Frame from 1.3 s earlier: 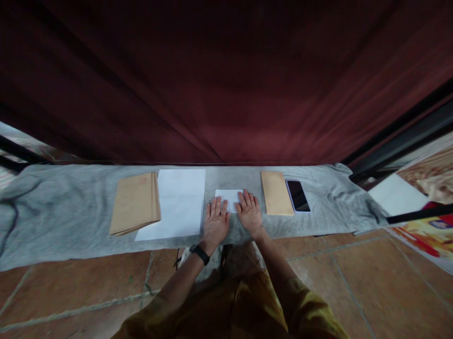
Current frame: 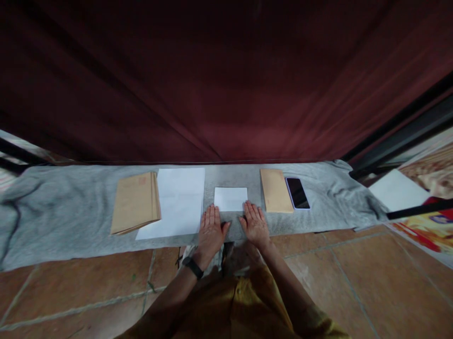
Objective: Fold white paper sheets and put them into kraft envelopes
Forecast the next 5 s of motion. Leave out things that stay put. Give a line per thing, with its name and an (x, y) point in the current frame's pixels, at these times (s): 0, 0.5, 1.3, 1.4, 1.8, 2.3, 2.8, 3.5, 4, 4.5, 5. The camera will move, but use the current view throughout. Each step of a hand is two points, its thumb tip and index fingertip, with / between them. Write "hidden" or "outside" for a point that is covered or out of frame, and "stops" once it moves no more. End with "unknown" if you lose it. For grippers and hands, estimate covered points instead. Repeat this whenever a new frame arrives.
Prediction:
folded white paper: (231, 199) (230, 200) (240, 195) (243, 194) (236, 204) (236, 208) stops
left hand: (227, 223)/(217, 208) (219, 209)/(218, 204) (223, 202)/(221, 198) (225, 205)/(222, 203) (226, 212)/(224, 207) (223, 211)/(220, 209) (222, 215)/(219, 208) (220, 217)/(220, 207) (242, 240)/(242, 221) (234, 242)/(236, 221) (232, 238)/(234, 223)
right hand: (241, 219)/(244, 204) (241, 218)/(244, 204) (245, 208)/(240, 205) (245, 207)/(240, 207) (248, 210)/(245, 209) (250, 214)/(249, 214) (250, 216)/(248, 216) (250, 216)/(250, 213) (250, 216)/(251, 212) (250, 215)/(251, 211) (232, 229)/(230, 216)

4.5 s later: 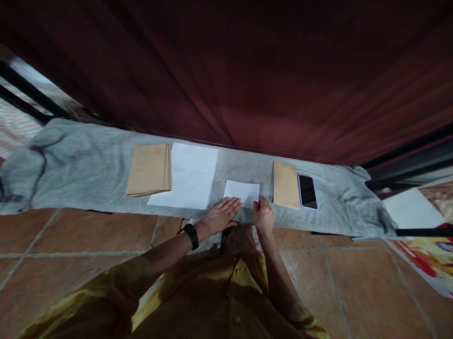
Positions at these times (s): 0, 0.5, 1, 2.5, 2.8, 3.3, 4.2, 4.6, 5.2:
left hand: (237, 224)/(241, 206) (235, 221)/(239, 208) (233, 223)/(237, 205) (240, 204)/(239, 188) (240, 203)/(239, 188) (240, 204)/(240, 189) (238, 204)/(242, 193) (234, 202)/(236, 191) (238, 199)/(240, 186)
right hand: (257, 203)/(258, 200) (237, 212)/(237, 200) (237, 216)/(241, 203) (247, 211)/(250, 200) (247, 199)/(249, 189) stops

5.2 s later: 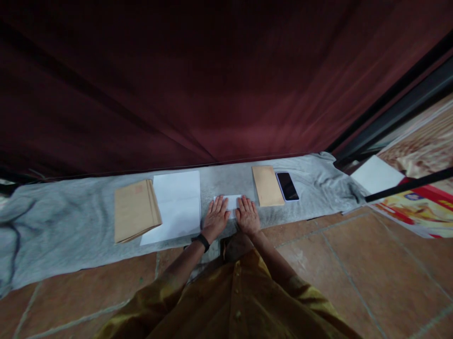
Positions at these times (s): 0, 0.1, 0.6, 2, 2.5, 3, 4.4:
right hand: (237, 211)/(239, 199) (237, 210)/(239, 199) (232, 213)/(232, 203) (239, 215)/(244, 202) (239, 215)/(244, 202) (244, 210)/(245, 199) (253, 215)/(248, 209)

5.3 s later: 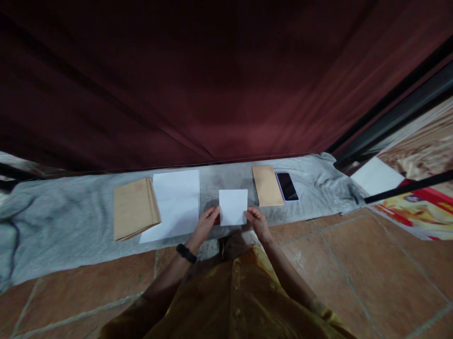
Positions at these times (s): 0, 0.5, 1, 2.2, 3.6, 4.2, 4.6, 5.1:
folded white paper: (233, 207) (239, 223) (233, 212) (236, 209) (237, 208) (237, 205) (235, 206) (232, 205)
left hand: (220, 207)/(223, 213) (225, 217)/(225, 210) (219, 209)/(219, 200) (232, 233)/(242, 218) (232, 217)/(229, 202) (226, 219)/(224, 205) (187, 217)/(182, 204) (189, 228)/(188, 213)
right hand: (244, 212)/(244, 212) (246, 210)/(240, 207) (246, 213)/(244, 213) (250, 213)/(251, 207) (251, 211)/(249, 205) (252, 206)/(250, 203) (252, 208)/(251, 204) (248, 205)/(247, 201)

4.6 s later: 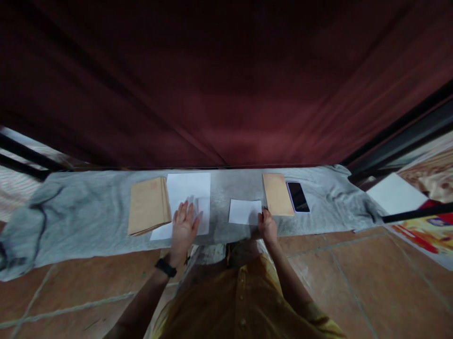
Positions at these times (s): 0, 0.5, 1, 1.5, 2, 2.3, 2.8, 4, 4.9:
left hand: (198, 218)/(194, 204) (199, 230)/(200, 215) (236, 233)/(237, 219) (237, 233)/(236, 219) (236, 233)/(237, 219) (236, 233)/(236, 219) (236, 233)/(237, 219) (239, 216)/(243, 204) (240, 218)/(241, 205)
right hand: (262, 216)/(261, 212) (258, 212)/(257, 208) (264, 211)/(267, 203) (271, 211)/(278, 204) (271, 210)/(273, 205) (270, 211)/(271, 204) (249, 218)/(247, 208) (245, 220)/(244, 210) (242, 215)/(243, 204)

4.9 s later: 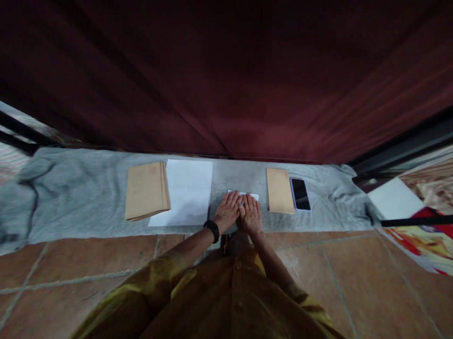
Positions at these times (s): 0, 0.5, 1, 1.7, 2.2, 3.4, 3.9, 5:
left hand: (239, 210)/(242, 198) (235, 212)/(235, 198) (230, 213)/(229, 199) (231, 226)/(232, 210) (232, 230)/(232, 213) (229, 232)/(230, 214) (230, 233)/(230, 217) (130, 204)/(117, 208)
right hand: (242, 208)/(244, 197) (244, 209)/(247, 197) (245, 209)/(252, 198) (245, 209)/(252, 197) (236, 224)/(234, 210) (254, 227)/(250, 214) (231, 214)/(229, 203) (233, 214)/(231, 202)

